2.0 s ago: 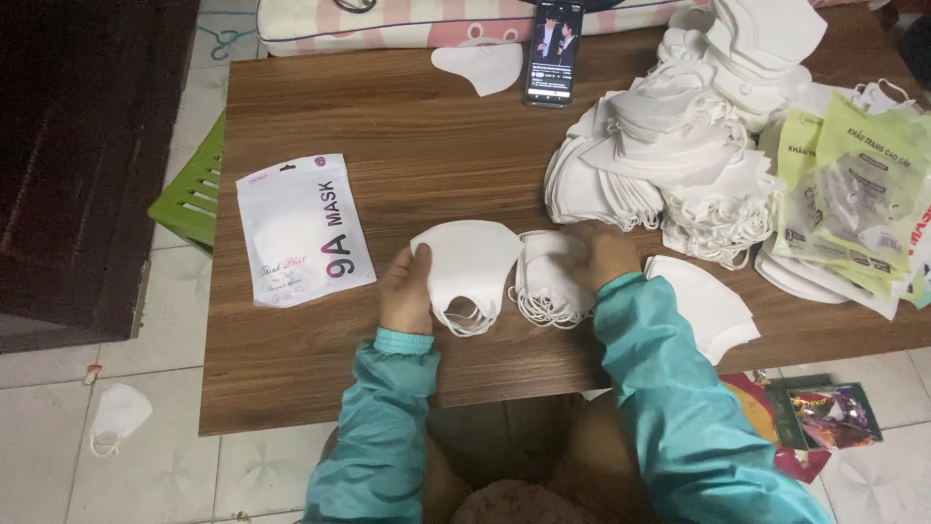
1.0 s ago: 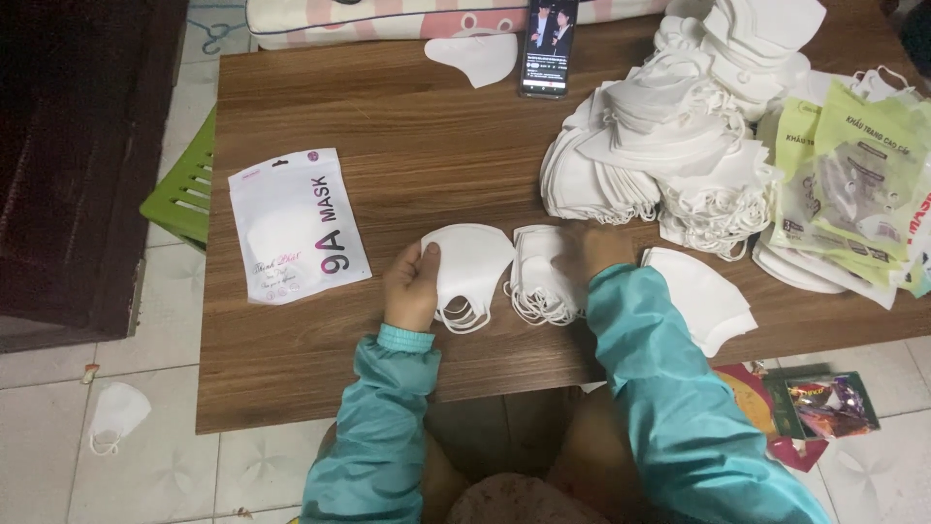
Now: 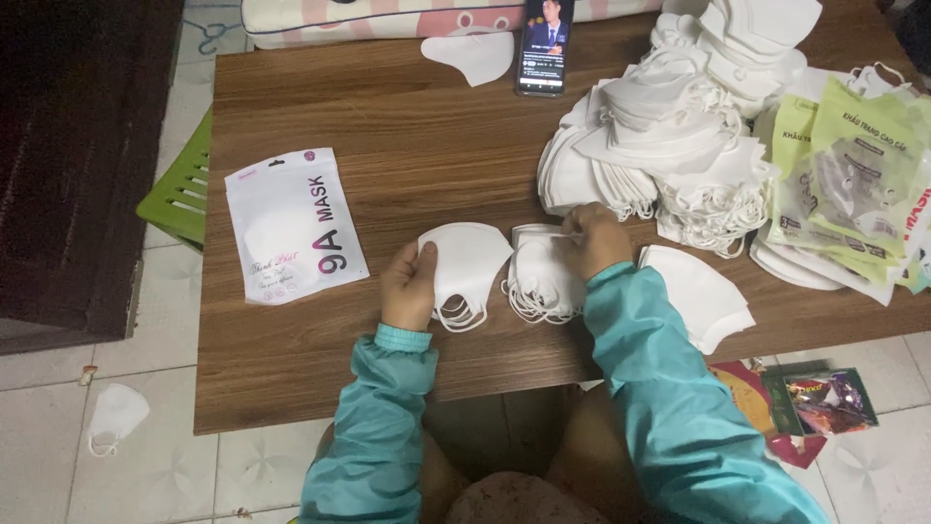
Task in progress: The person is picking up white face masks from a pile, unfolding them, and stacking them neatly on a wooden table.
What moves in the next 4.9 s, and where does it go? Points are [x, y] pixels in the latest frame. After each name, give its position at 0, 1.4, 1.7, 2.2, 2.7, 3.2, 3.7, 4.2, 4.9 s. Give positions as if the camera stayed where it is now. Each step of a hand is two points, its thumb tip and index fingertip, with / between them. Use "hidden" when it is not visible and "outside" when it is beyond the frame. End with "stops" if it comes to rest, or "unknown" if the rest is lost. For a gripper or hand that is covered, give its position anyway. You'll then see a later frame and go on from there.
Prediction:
stack of white face masks: [464, 263] [483, 287] [487, 285] [473, 271] [472, 274] [459, 266] [469, 268] [468, 269] [463, 274]
white face mask: [550, 262] [489, 286] [491, 283] hidden hidden hidden hidden hidden hidden
white face mask: hidden [567, 257] [567, 257] [567, 257] [567, 257] [515, 280] hidden hidden hidden
white face mask: hidden hidden hidden hidden hidden hidden [544, 261] [544, 261] [515, 282]
left hand: [428, 243]/[433, 238] [464, 261]/[473, 258] [474, 268]/[465, 225] [461, 262]/[466, 250] [460, 264]/[465, 253] [463, 255]/[459, 252] [444, 254]/[451, 252] [442, 254]/[451, 255] [459, 258]/[458, 260]
right hand: [565, 241]/[566, 233] [487, 275]/[506, 238] [491, 277]/[501, 257] [559, 266]/[568, 225] [565, 254]/[570, 233] [534, 255]/[533, 246] [546, 254]/[545, 230] [553, 262]/[562, 235] [522, 255]/[526, 246]

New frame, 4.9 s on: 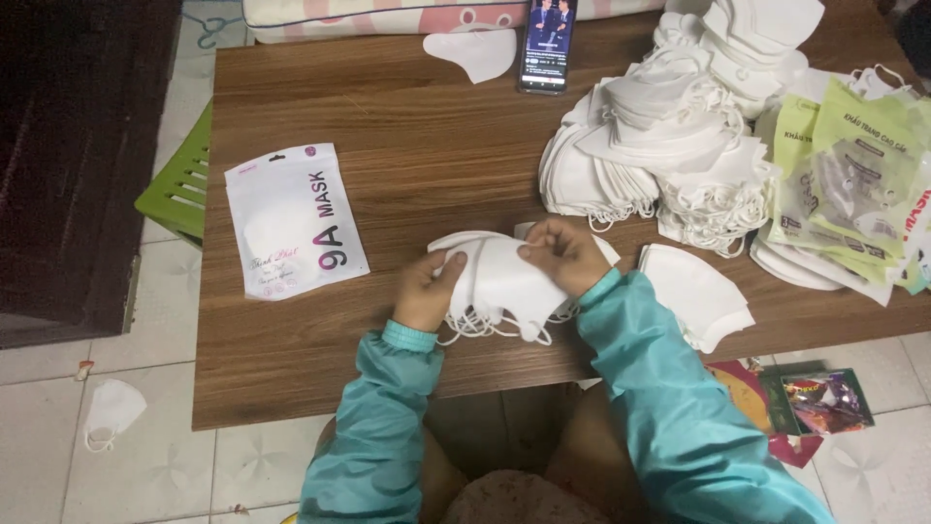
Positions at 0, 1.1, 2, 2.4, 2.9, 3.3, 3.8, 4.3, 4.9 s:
white face mask: hidden [541, 259] [542, 263] [516, 284] [497, 290] [491, 286] hidden hidden hidden
white face mask: hidden hidden hidden hidden [587, 252] [587, 252] [587, 252] [587, 252] [543, 265]
left hand: [459, 255]/[457, 257] [444, 248]/[444, 242] [449, 251]/[447, 246] [448, 253]/[453, 251] [461, 260]/[466, 258] [465, 258]/[455, 258] [454, 254]/[451, 249] stops
right hand: [522, 253]/[526, 244] [546, 265]/[553, 235] [558, 241]/[559, 233] [523, 256]/[522, 247] [505, 260]/[507, 254] [504, 262]/[506, 252] [556, 267]/[563, 241] [553, 265]/[563, 241] [566, 250]/[569, 238]

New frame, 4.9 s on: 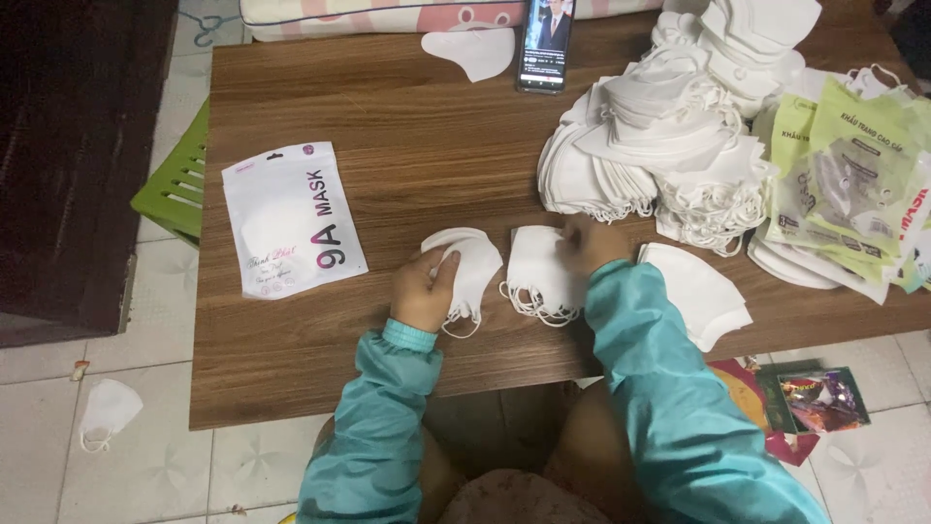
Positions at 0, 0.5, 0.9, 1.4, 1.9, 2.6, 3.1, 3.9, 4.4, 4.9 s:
white face mask: [543, 263] [512, 276] [495, 284] [491, 284] hidden hidden hidden hidden hidden hidden
white face mask: hidden hidden [588, 250] [588, 250] [588, 250] [550, 261] [528, 281] hidden hidden hidden
right hand: [565, 249]/[568, 237] [528, 249]/[528, 239] [507, 259]/[510, 253] [505, 260]/[511, 255] [551, 260]/[564, 230] [568, 231]/[563, 225] [534, 247]/[530, 237] [540, 256]/[542, 237] [559, 262]/[565, 232] [572, 251]/[567, 230]

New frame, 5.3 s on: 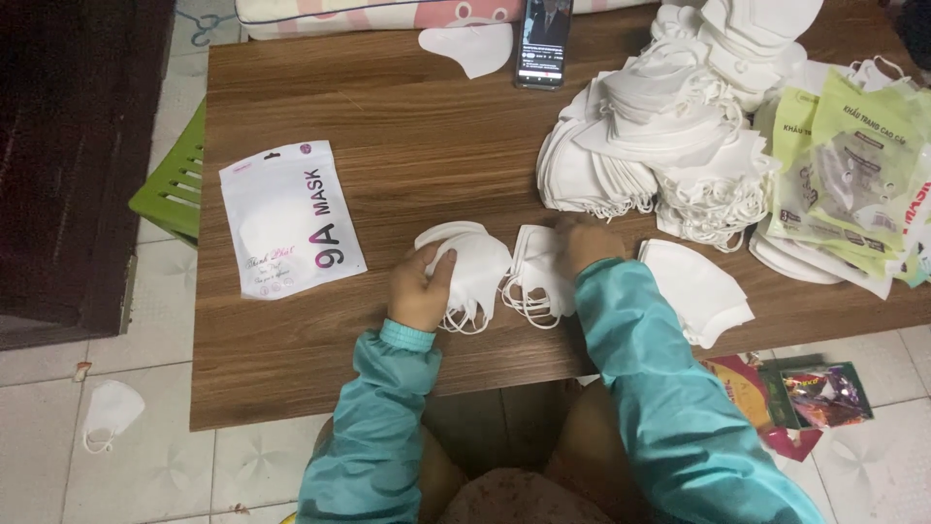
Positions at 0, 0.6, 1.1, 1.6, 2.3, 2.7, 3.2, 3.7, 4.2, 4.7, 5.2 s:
stack of white face masks: [467, 266] [464, 264] [469, 273] [479, 285] [465, 264] [466, 263] [467, 263] [468, 263] [467, 263] [468, 265] [470, 275]
white face mask: [543, 262] [553, 254] [504, 285] [496, 291] hidden hidden hidden hidden hidden hidden hidden
white face mask: hidden hidden hidden hidden [534, 267] [536, 263] [535, 248] [535, 249] [536, 249] [543, 234] [521, 261]
left hand: [449, 251]/[448, 245] [447, 247]/[445, 239] [454, 254]/[455, 250] [475, 265]/[470, 259] [447, 248]/[445, 240] [448, 247]/[444, 240] [445, 247]/[444, 241] [447, 248]/[445, 242] [446, 250]/[442, 244] [447, 249]/[439, 245] [449, 255]/[467, 246]
right hand: [572, 246]/[569, 232] [566, 220]/[569, 213] [509, 252]/[505, 250] [495, 263]/[492, 256] [549, 263]/[553, 237] [551, 246]/[558, 237] [545, 242]/[550, 221] [549, 254]/[557, 224] [549, 251]/[555, 217] [567, 206]/[571, 197] [524, 238]/[524, 230]

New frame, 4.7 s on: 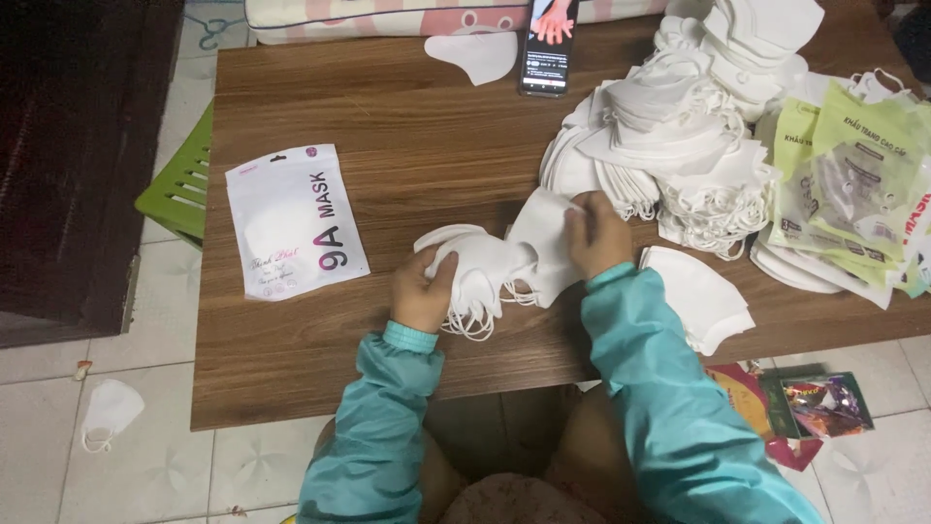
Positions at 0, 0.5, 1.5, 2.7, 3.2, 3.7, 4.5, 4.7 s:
white face mask: [545, 242] [524, 268] hidden hidden hidden hidden hidden hidden
white face mask: hidden hidden [548, 253] [542, 229] [493, 265] hidden hidden hidden
white face mask: hidden hidden hidden hidden [553, 230] [553, 230] [538, 234] [539, 213]
left hand: [451, 254]/[443, 250] [452, 261]/[470, 252] [469, 253]/[455, 252] [444, 234]/[454, 233] [457, 240]/[468, 244] [422, 234]/[429, 227] [432, 225]/[438, 222] [426, 221]/[432, 221]
right hand: [570, 214]/[574, 205] [527, 245]/[527, 237] [566, 249]/[575, 226] [579, 209]/[577, 199] [525, 236]/[520, 234] [571, 246]/[587, 209] [559, 236]/[565, 220] [560, 213]/[570, 195]

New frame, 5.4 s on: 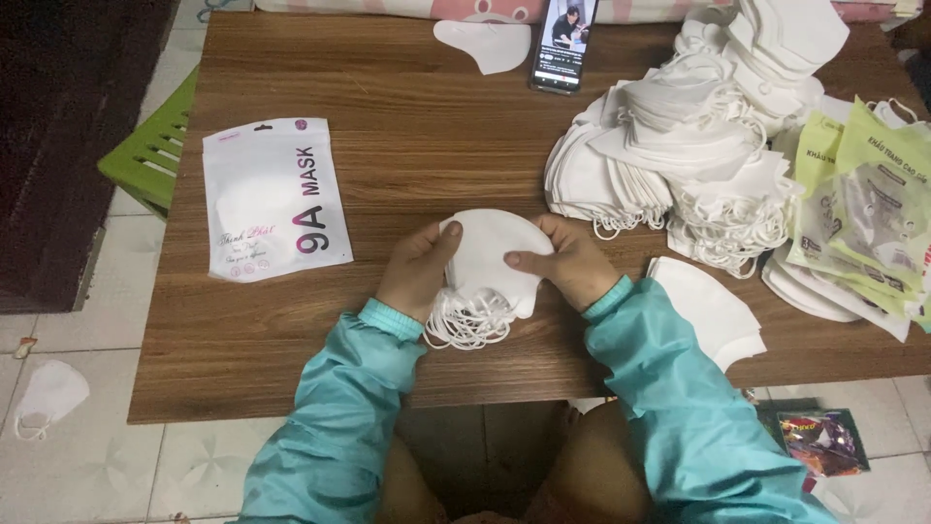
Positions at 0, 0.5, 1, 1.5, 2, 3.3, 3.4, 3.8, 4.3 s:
stack of white face masks: [489, 266] [419, 222] [435, 240] [453, 253] [457, 257] [475, 267] [475, 264] [473, 264] [464, 259]
small pile of white face masks: hidden [475, 292] [521, 267] [553, 256] stops
white face mask: hidden hidden hidden [556, 242] [557, 244] [490, 264] hidden hidden hidden
left hand: [453, 226]/[465, 228] [382, 210]/[365, 163] [411, 232]/[414, 211] [439, 231]/[446, 223] [445, 235]/[451, 230] [466, 243]/[467, 246] [457, 237]/[461, 242] [452, 232]/[457, 239] [448, 231]/[449, 235]
right hand: [507, 257]/[519, 243] [490, 268]/[492, 239] [518, 294]/[532, 265] [575, 257]/[578, 221] [578, 260]/[584, 213] [538, 242]/[538, 226] [560, 247]/[570, 223] [575, 258]/[589, 216] [571, 220]/[574, 211]

